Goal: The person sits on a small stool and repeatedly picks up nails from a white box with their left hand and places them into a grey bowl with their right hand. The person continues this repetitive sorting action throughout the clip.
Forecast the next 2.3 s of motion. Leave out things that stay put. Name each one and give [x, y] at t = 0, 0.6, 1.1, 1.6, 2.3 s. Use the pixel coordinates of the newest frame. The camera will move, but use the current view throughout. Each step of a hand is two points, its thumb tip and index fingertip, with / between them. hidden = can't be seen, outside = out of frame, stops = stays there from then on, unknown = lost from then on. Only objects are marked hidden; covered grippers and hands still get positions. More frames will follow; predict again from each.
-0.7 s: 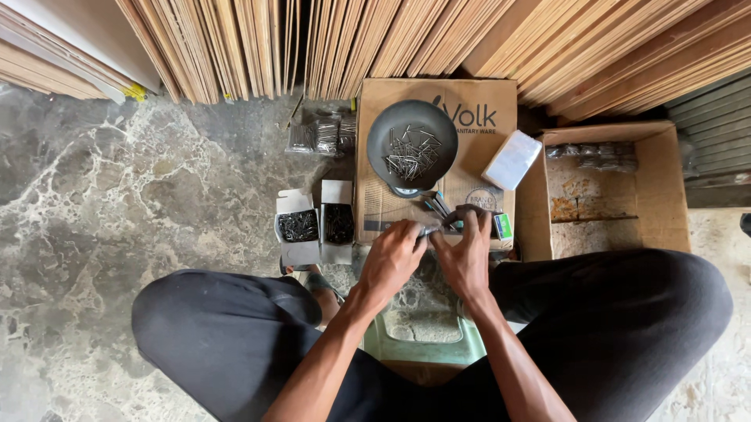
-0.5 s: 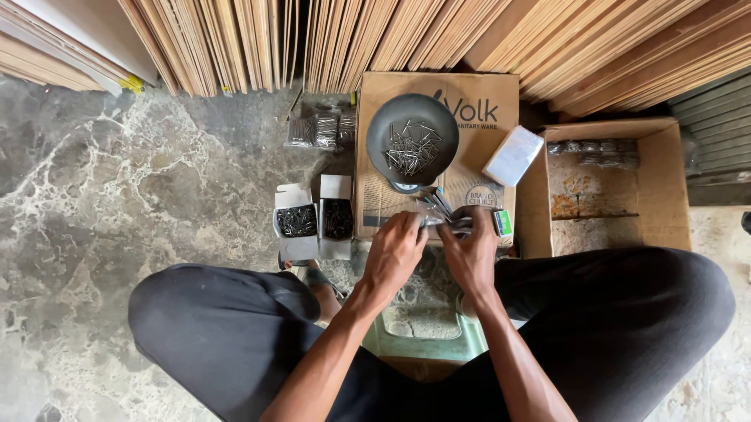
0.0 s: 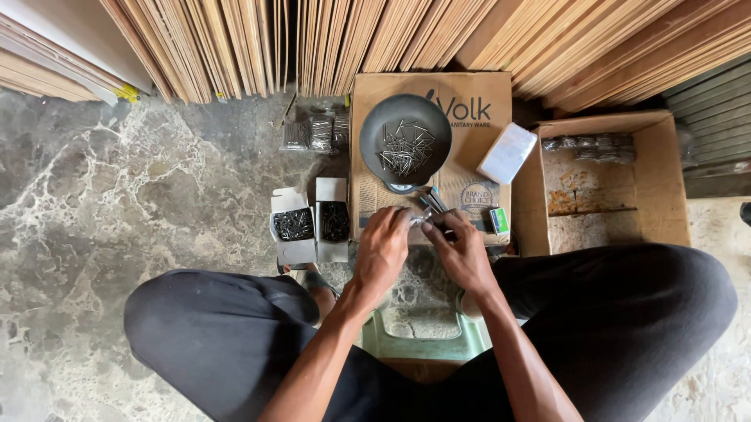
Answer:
left hand: [406, 220]/[412, 214] [414, 227]/[418, 222] [411, 226]/[411, 228] [413, 230]/[418, 232] [414, 234]/[417, 240]
right hand: [424, 225]/[427, 227] [430, 222]/[428, 232] [420, 232]/[423, 233] [429, 231]/[429, 233] [438, 236]/[440, 233]

